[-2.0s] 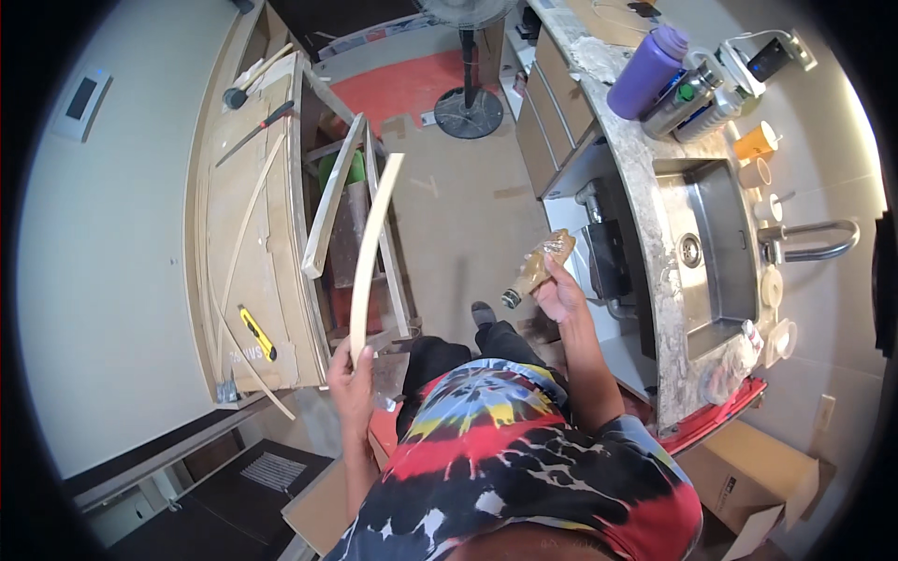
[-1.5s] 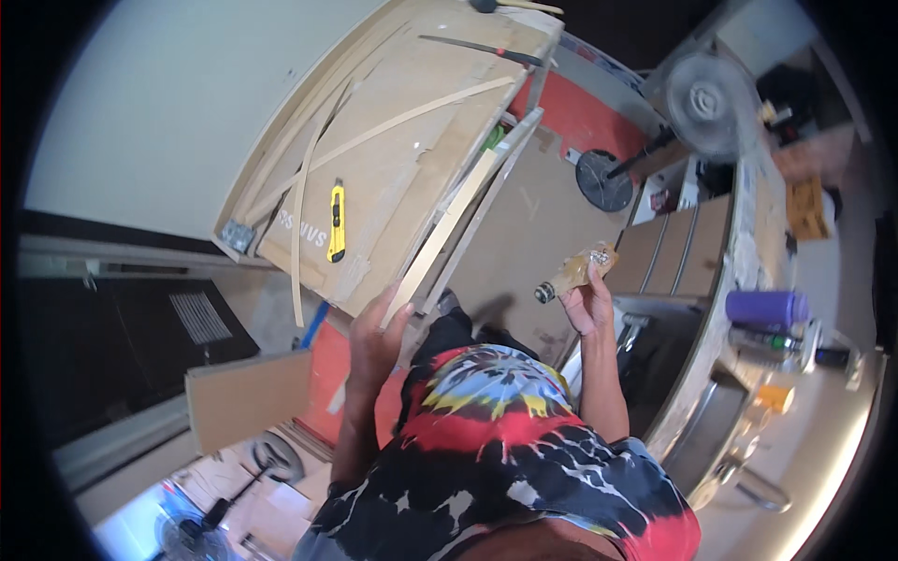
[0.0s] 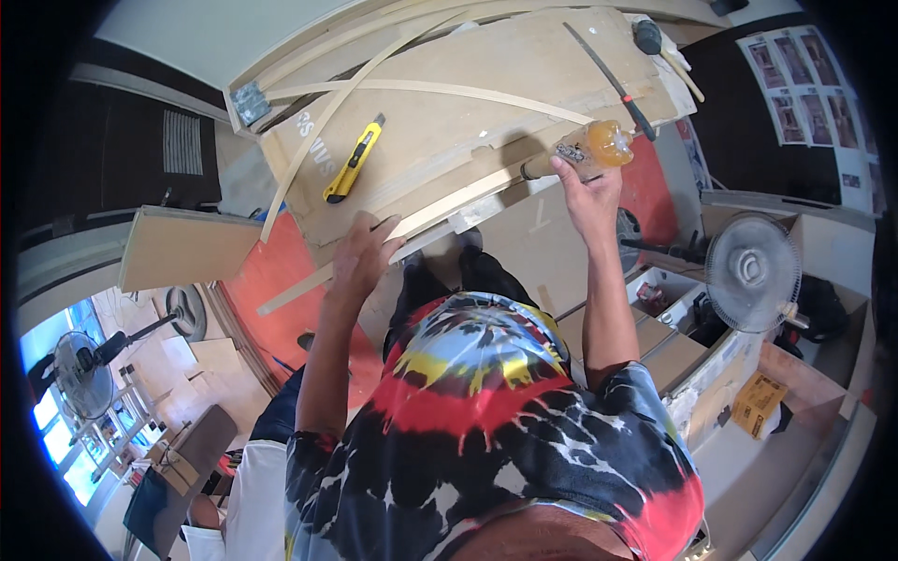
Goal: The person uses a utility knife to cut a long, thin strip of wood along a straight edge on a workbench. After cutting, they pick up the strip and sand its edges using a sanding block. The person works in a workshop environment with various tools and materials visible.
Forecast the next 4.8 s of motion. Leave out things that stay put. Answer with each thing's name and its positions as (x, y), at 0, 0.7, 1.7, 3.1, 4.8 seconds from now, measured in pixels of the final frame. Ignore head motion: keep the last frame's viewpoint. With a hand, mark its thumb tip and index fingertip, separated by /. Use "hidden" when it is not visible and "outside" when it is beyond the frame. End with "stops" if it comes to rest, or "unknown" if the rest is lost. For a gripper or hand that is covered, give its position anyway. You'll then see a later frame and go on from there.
plastic bottle of amber glue: (582, 150) (572, 153) (534, 173) (596, 155) hidden
left hand: (401, 243)/(397, 219) (405, 240)/(400, 217) (403, 241)/(401, 220) (396, 245)/(394, 221) (380, 251)/(376, 227)
right hand: (560, 156)/(578, 144) (545, 161)/(561, 147) (504, 186)/(525, 162) (567, 161)/(584, 146) (545, 166)/(561, 151)

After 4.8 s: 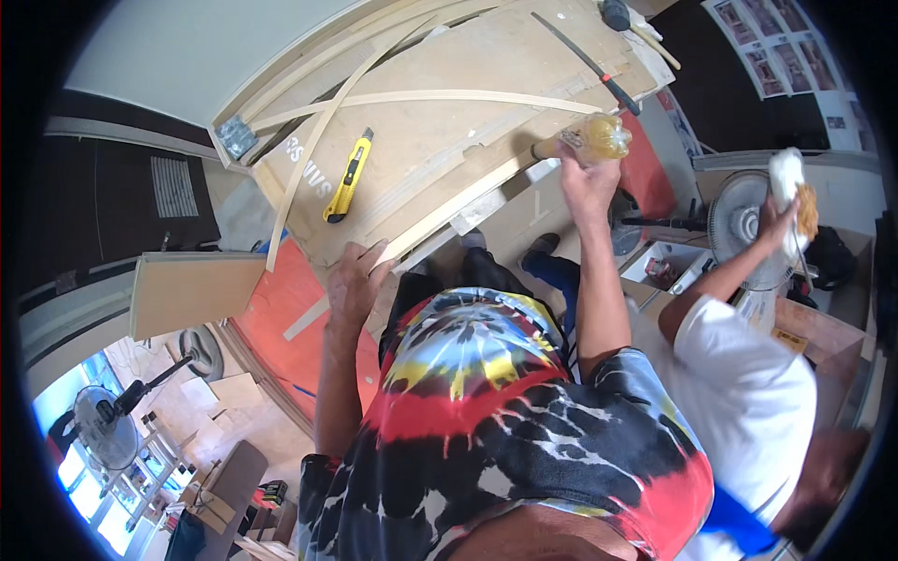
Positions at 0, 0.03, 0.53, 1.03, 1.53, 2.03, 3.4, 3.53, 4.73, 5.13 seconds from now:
plastic bottle of amber glue: (586, 140) (588, 141) (555, 163) (488, 203) (570, 148) (567, 145) (531, 168) (471, 206) (563, 156) (496, 204)
right hand: (538, 156)/(552, 139) (548, 152)/(563, 136) (527, 172)/(538, 157) (479, 209)/(482, 192) (556, 148)/(570, 134) (540, 153)/(555, 136) (492, 188)/(507, 163) (461, 212)/(474, 183) (529, 164)/(535, 150) (474, 217)/(485, 192)

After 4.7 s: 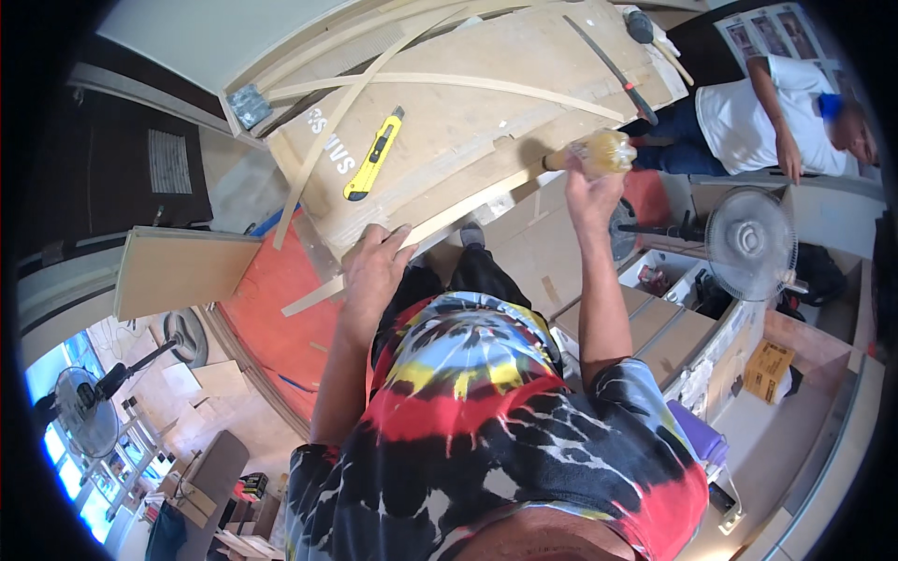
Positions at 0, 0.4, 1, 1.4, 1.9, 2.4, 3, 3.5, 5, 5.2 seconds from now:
long thin wood-colored edging strip: (428, 227) (435, 223) (435, 219) (429, 225) (433, 225) (435, 224) (449, 205) (436, 218) (418, 233) (408, 244)
plastic bottle of amber glue: (592, 154) (524, 195) (609, 154) (596, 160) (602, 159) (593, 170) (623, 204) (502, 197) (538, 182) (453, 240)
left hand: (412, 251)/(405, 228) (411, 251)/(406, 229) (404, 252)/(399, 230) (407, 250)/(401, 227) (415, 249)/(410, 225) (411, 250)/(406, 228) (435, 227)/(426, 205) (439, 231)/(430, 210) (388, 262)/(381, 240) (390, 264)/(383, 241)
right hand: (559, 159)/(566, 146) (501, 207)/(515, 183) (577, 159)/(586, 151) (563, 167)/(572, 157) (574, 160)/(590, 149) (564, 172)/(581, 160) (616, 197)/(616, 189) (479, 204)/(487, 187) (492, 201)/(499, 181) (451, 234)/(448, 223)

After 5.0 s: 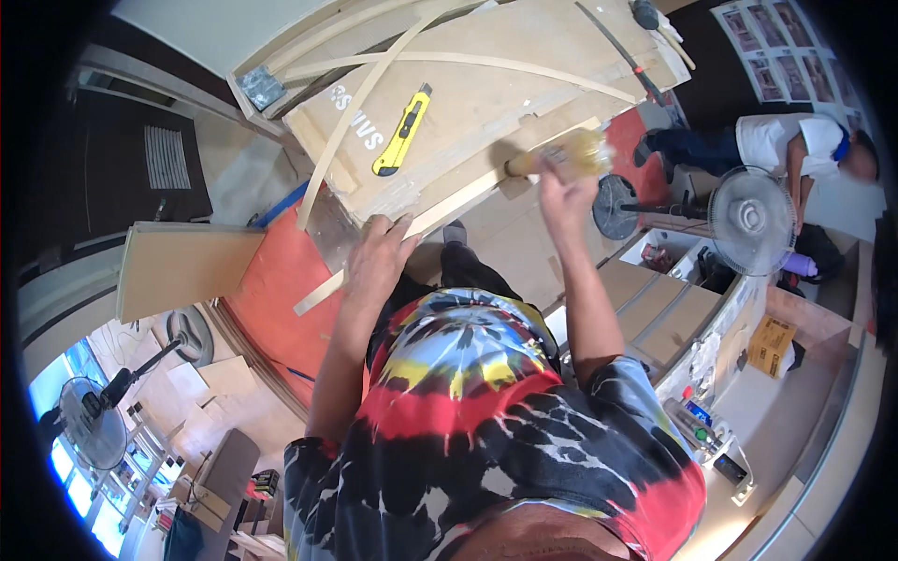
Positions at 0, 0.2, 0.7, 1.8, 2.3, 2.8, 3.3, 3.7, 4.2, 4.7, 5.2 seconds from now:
long thin wood-colored edging strip: (445, 209) (434, 220) (430, 231) (447, 212) (439, 216) (435, 216) (428, 230) (441, 213) (435, 217) (423, 244) (427, 230)
plastic bottle of amber glue: (565, 157) (485, 213) (469, 228) (573, 173) (521, 189) (517, 188) (464, 225) (559, 187) (514, 191) (461, 227) (481, 213)
right hand: (521, 175)/(527, 156) (482, 208)/(480, 197) (458, 228)/(455, 214) (545, 175)/(551, 165) (488, 201)/(500, 181) (473, 204)/(478, 191) (444, 233)/(445, 215) (522, 190)/(530, 183) (491, 193)/(494, 182) (448, 225)/(459, 206) (464, 210)/(478, 191)

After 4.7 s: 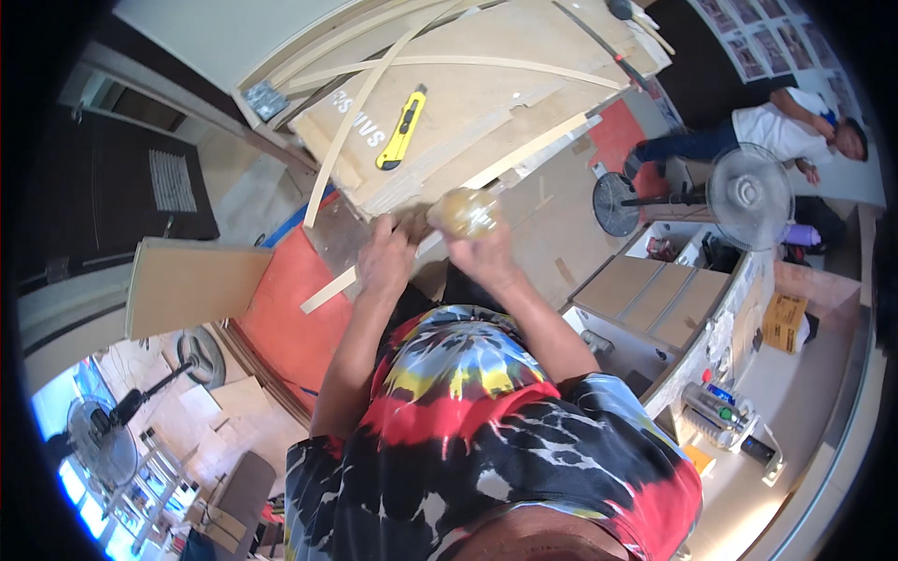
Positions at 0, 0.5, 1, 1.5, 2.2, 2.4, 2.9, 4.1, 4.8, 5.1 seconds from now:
long thin wood-colored edging strip: (431, 238) (434, 224) (438, 210) (439, 212) (491, 184) (505, 124) (417, 144) (185, 356) (167, 327) (161, 326)
plastic bottle of amber glue: (466, 215) (484, 199) (543, 159) (559, 248) (587, 238) (597, 232) (615, 195) (207, 282) (178, 285) (178, 277)
left hand: (421, 237)/(410, 217) (418, 237)/(409, 217) (419, 236)/(411, 216) (416, 243)/(409, 223) (477, 206)/(469, 176) (484, 157)/(477, 125) (393, 213)/(367, 183) (189, 390)/(185, 382) (159, 373)/(155, 365) (155, 361)/(150, 353)
right hand: (453, 213)/(463, 194) (467, 198)/(479, 178) (523, 163)/(547, 145) (578, 240)/(569, 236) (605, 232)/(596, 228) (614, 227)/(605, 223) (626, 189)/(613, 184) (202, 267)/(196, 275) (175, 275)/(176, 271) (173, 268)/(176, 261)

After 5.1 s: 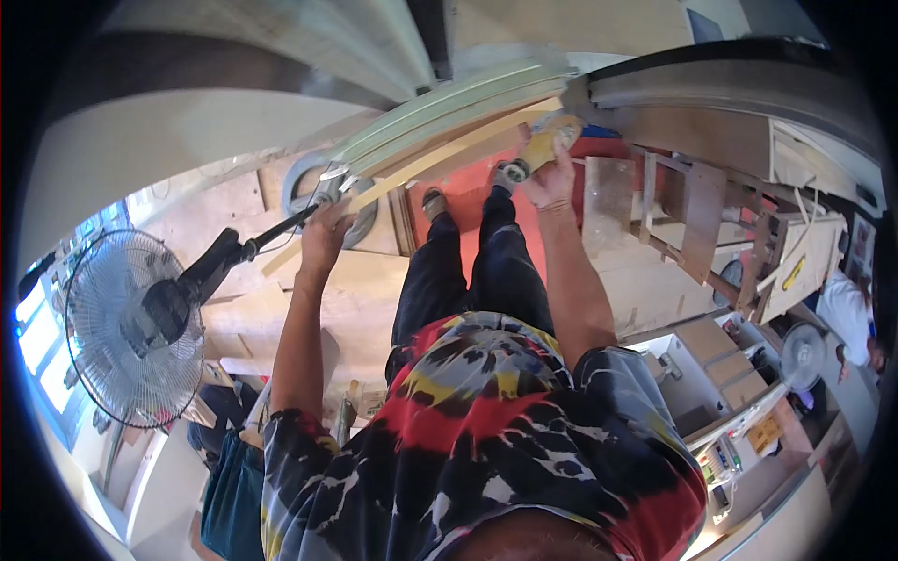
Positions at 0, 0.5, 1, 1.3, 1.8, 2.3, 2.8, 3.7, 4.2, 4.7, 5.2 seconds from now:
long thin wood-colored edging strip: (407, 173) (402, 165) (408, 164) (396, 168) (394, 168) (410, 187) (584, 256) (802, 323) (775, 292) (767, 300) (766, 306)
plastic bottle of amber glue: (542, 149) (554, 139) (549, 136) (554, 134) (557, 129) (577, 171) (646, 305) (669, 392) (741, 387) (790, 317) (792, 316)
left hand: (353, 218)/(349, 201) (359, 198)/(353, 182) (361, 201)/(355, 185) (365, 198)/(355, 180) (369, 196)/(361, 179) (389, 215)/(386, 190) (542, 273)/(546, 252) (788, 321)/(793, 306) (766, 295)/(770, 284) (764, 308)/(766, 294) (756, 314)/(758, 301)
right hand: (559, 139)/(543, 122) (566, 128)/(552, 113) (566, 127)/(553, 113) (570, 125)/(553, 108) (578, 122)/(559, 108) (598, 169)/(582, 159) (660, 310)/(653, 296) (675, 397)/(675, 390) (744, 390)/(744, 381) (787, 318)/(787, 314) (785, 313)/(789, 311)

